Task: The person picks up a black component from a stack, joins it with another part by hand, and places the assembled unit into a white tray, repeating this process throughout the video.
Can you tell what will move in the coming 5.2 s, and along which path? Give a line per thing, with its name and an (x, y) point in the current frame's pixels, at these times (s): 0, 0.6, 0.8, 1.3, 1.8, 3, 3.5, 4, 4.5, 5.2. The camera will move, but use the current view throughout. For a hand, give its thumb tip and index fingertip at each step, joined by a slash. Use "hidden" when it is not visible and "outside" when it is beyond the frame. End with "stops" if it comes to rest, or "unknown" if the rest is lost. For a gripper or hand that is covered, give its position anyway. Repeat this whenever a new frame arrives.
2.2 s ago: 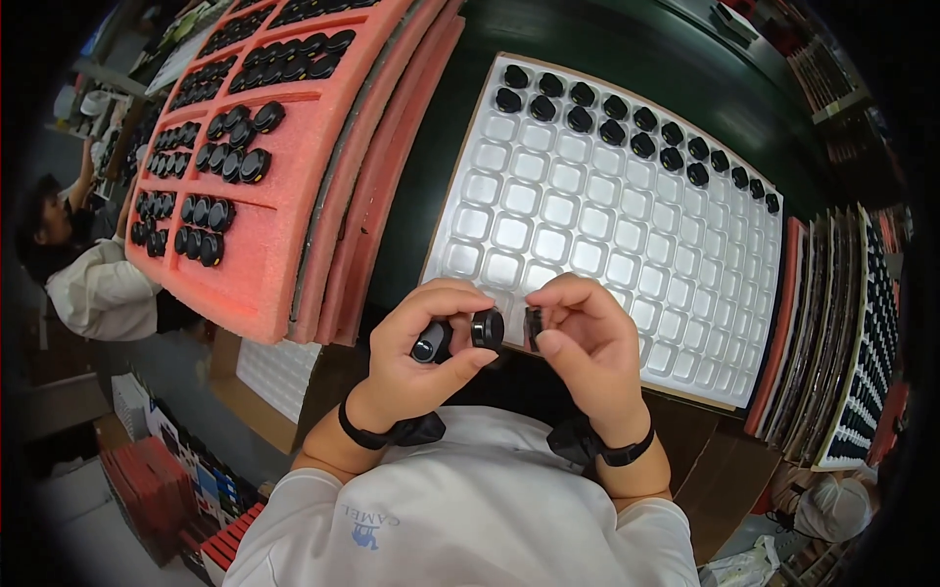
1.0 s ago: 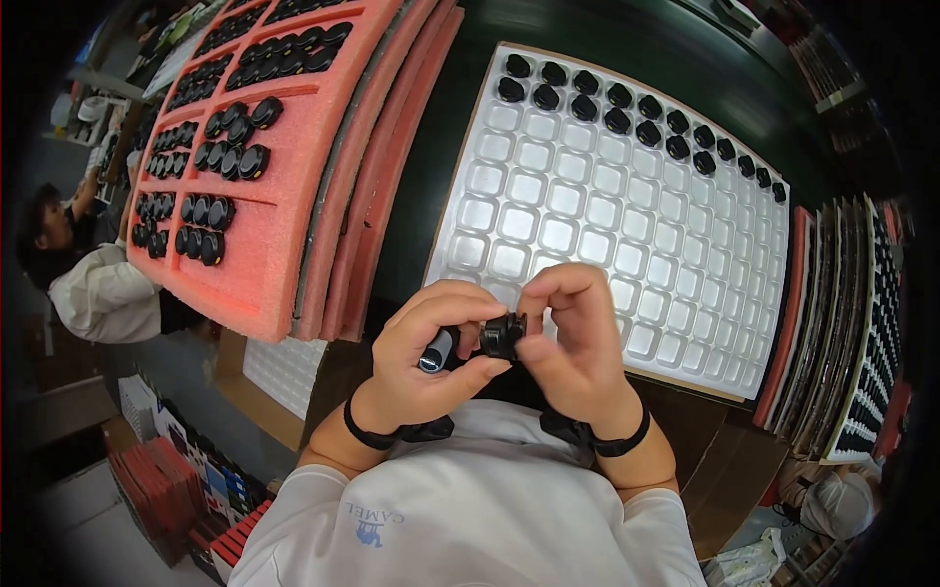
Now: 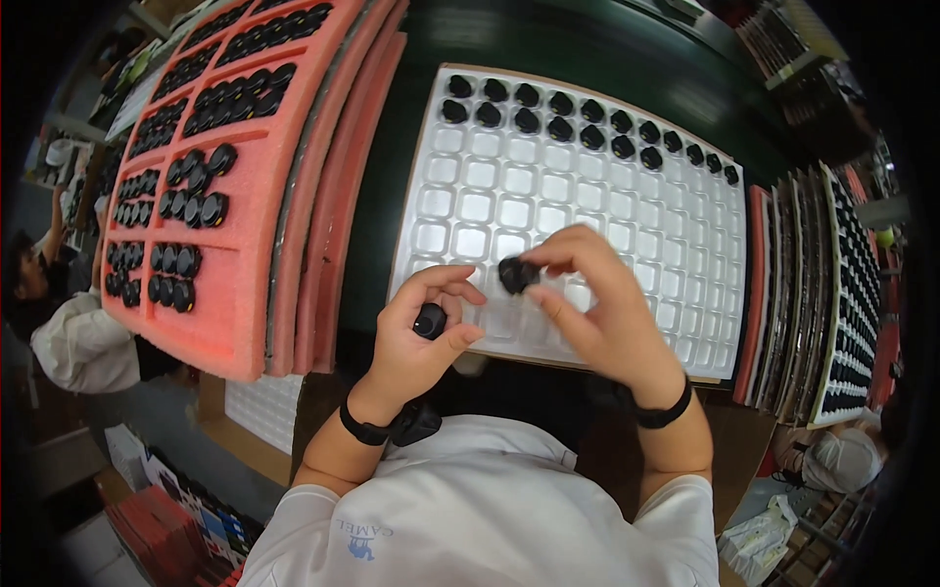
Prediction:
black round base: (513, 276) (676, 171) stops
black oval cap: (526, 271) (680, 168) (677, 167) stops
black round base: (214, 208) (214, 208) (214, 208) (214, 208) (214, 208) (445, 346) (457, 339) (468, 349) (466, 355) (458, 351)
black oval cap: hidden hidden hidden hidden (193, 335) (449, 346) (501, 330) (483, 338) (478, 344) (471, 348)
bunch of black caps: (429, 320) (448, 310) (447, 311) (437, 322) (425, 334) (410, 360) (414, 352) (421, 364) stops
left hand: (484, 332)/(470, 278) (491, 318)/(484, 280) (486, 313)/(484, 277) (397, 303)/(468, 256) (402, 299)/(459, 281) (466, 375)/(456, 311) (459, 356)/(460, 313) (475, 370)/(462, 320) stops
right hand: (540, 291)/(535, 256) (680, 174)/(687, 166) (678, 174)/(686, 161) (471, 341)/(442, 320) (336, 297)/(289, 274) (495, 353)/(483, 319) (523, 325)/(495, 304) (490, 340)/(478, 309) (498, 341)/(488, 303) (511, 348)/(497, 305)

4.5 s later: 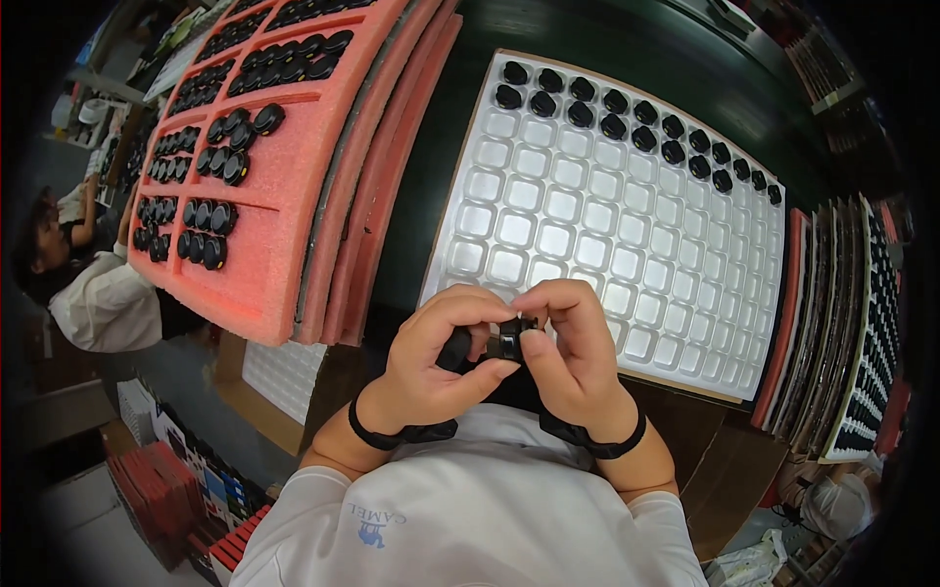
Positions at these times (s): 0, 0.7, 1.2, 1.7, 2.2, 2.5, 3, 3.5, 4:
black round base: (507, 340) (501, 336) (510, 319) (720, 193) (737, 192) stops
black oval cap: (526, 329) (520, 334) (528, 318) (726, 191) (742, 192) stops
black oval cap: hidden hidden hidden hidden hidden hidden hidden (370, 234) (271, 109)
bunch of black caps: (455, 349) (450, 346) (459, 332) (480, 294) (479, 295) (482, 304) (466, 313) (450, 322) (443, 327)
left hand: (508, 366)/(505, 311) (508, 363)/(500, 306) (512, 350)/(504, 286) (519, 295)/(518, 262) (513, 292)/(519, 267) (460, 276)/(521, 259) (415, 293)/(511, 246) (412, 282)/(499, 265) (400, 297)/(500, 280)
right hand: (538, 331)/(532, 290) (552, 339)/(540, 294) (535, 339)/(536, 303) (724, 204)/(730, 194) (744, 197)/(751, 191) (709, 197)/(717, 174) (492, 337)/(467, 314) (393, 246)/(354, 217) (279, 111)/(264, 94)

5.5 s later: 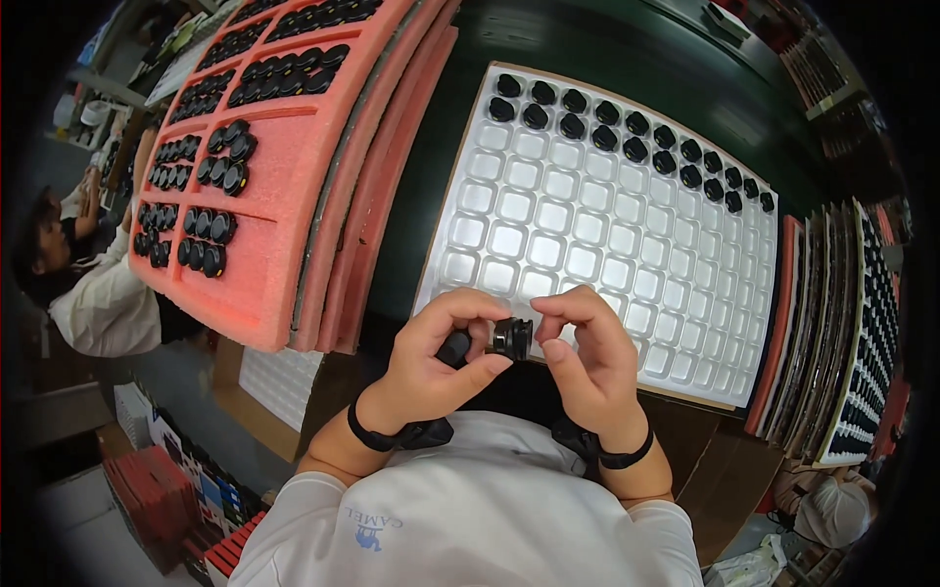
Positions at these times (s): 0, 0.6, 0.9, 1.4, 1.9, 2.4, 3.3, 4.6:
black round base: (502, 338) (504, 342) (504, 344) (501, 341) (512, 331) (725, 219) hidden (750, 213)
black oval cap: (523, 339) (541, 339) (523, 332) (520, 339) (530, 332) (734, 217) hidden (751, 211)
bunch of black caps: (454, 348) (454, 349) (455, 350) (451, 347) (463, 339) hidden hidden (484, 303)
right hand: (555, 339)/(542, 302) (535, 335)/(527, 299) (532, 342)/(525, 308) (530, 353)/(533, 304) (529, 354)/(533, 317) (725, 226)/(733, 214) (708, 205)/(713, 182) (455, 273)/(433, 228)

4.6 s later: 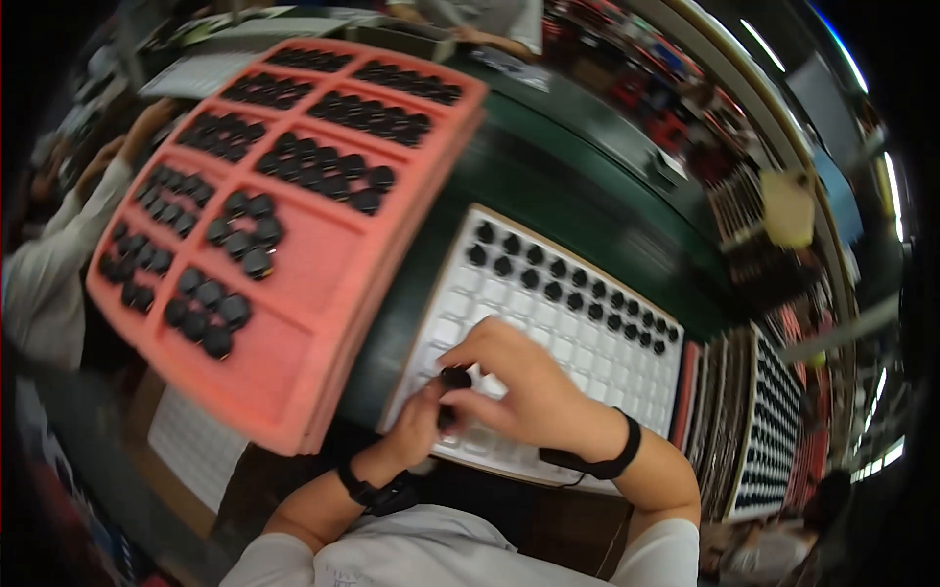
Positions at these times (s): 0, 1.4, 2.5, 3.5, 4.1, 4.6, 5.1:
black round base: (367, 200) (479, 430) (510, 443) (511, 453) (503, 444) (600, 368) (668, 350)
black oval cap: (455, 379) (496, 427) (508, 441) (517, 446) (507, 444) (607, 367) (672, 349)
bunch of black caps: (445, 418) (436, 435) (457, 450) (461, 455) (457, 450) (446, 414) (449, 416)
left hand: (428, 385)/(467, 395) (474, 445)/(479, 403) (488, 460)/(492, 424) (492, 474)/(496, 435) (492, 468)/(489, 423) (475, 411)/(478, 391) (456, 396)/(468, 393)
right hand: (455, 400)/(447, 364) (498, 442)/(497, 416) (515, 446)/(507, 420) (520, 450)/(511, 426) (503, 464)/(510, 432) (605, 381)/(610, 365) (672, 353)/(678, 349)

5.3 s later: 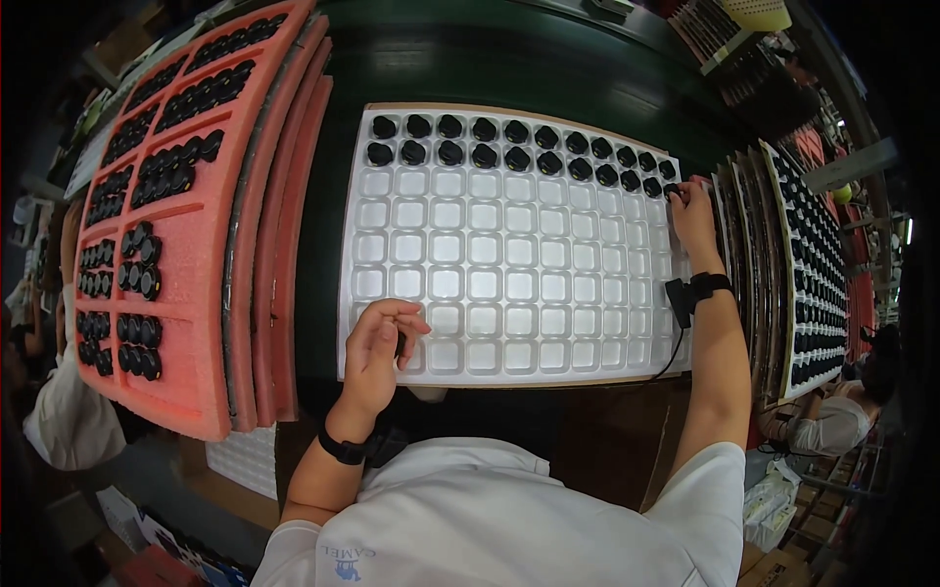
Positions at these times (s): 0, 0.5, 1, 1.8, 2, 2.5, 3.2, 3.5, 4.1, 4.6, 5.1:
black round base: (151, 329) (151, 329) (151, 329) (150, 331) (151, 327) (321, 379) (397, 380) (406, 377) (412, 387) (408, 387) (408, 395)
black oval cap: hidden hidden (332, 392) (133, 340) (134, 336) (307, 382) (440, 367) (441, 366) (419, 375) (418, 384) (412, 386)
bunch of black caps: (393, 346) (393, 350) (378, 376) (356, 415) (357, 414) (332, 410) (361, 400) (375, 395) (372, 399) stops
left hand: (387, 320)/(416, 309) (358, 327)/(414, 297) (323, 365)/(386, 320) (384, 420)/(378, 396) (386, 420)/(380, 396) (372, 415)/(362, 384) (380, 400)/(397, 359) (413, 403)/(399, 349) (421, 407)/(401, 361) (416, 408)/(401, 367) (416, 413)/(402, 375)
right hand: (676, 194)/(684, 185) (476, 334)/(451, 310) (379, 384)/(338, 370) (166, 324)/(144, 320) (170, 321)/(143, 313) (354, 387)/(320, 358) (466, 354)/(428, 348) (463, 352)/(430, 341) (427, 383)/(411, 354) (437, 368)/(418, 345) (441, 368)/(419, 350)

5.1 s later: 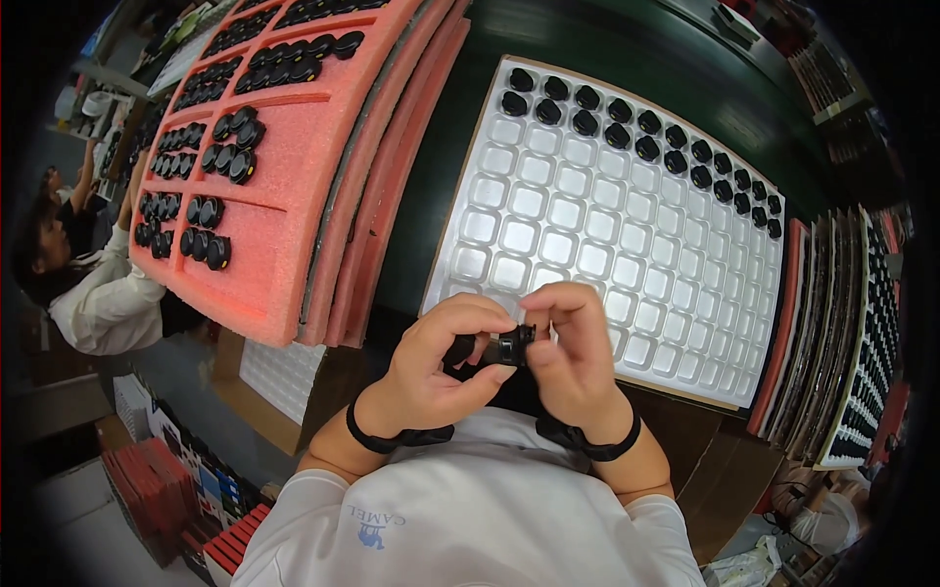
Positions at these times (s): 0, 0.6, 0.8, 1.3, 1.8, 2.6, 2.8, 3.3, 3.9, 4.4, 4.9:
black round base: (507, 348) (502, 341) (500, 333) (621, 256) (773, 254) stops
black oval cap: (526, 336) (521, 340) (518, 333) (634, 254) (777, 255) stops
black round base: (217, 252) (217, 252) (217, 252) (217, 252) (217, 252) (217, 252) (217, 252) (217, 252) (237, 254) (238, 278) (434, 344)
black oval cap: hidden hidden hidden hidden hidden hidden hidden (328, 378) (226, 253) (228, 270) (448, 337)
black round base: (188, 242) (188, 242) (188, 242) (188, 242) (188, 242) (188, 242) (188, 242) (188, 242) (192, 247) (215, 293) (253, 353)
black round base: (201, 247) (201, 247) (201, 247) (201, 247) (201, 247) (201, 247) (201, 247) (201, 247) (201, 247) (204, 248) (222, 262)
bunch of black caps: (460, 349) (456, 345) (459, 341) (470, 298) hidden hidden hidden hidden hidden hidden hidden
left hand: (503, 369)/(507, 325) (501, 369)/(500, 318) (501, 362)/(498, 307) (500, 296)/(505, 264) (496, 282)/(505, 264) (425, 285)/(488, 257) (389, 331)/(477, 277) (336, 403)/(320, 332) (190, 259)/(182, 243) (215, 257)/(200, 241) (283, 312)/(252, 281)
right hand: (551, 327)/(536, 302) (525, 356)/(528, 305) (519, 355)/(526, 316) (635, 273)/(642, 250) (777, 256)/(784, 253) (502, 357)/(498, 331) (461, 382)/(447, 358) (353, 392)/(310, 373) (242, 264)/(218, 245) (247, 281)/(218, 262) (459, 360)/(442, 322)

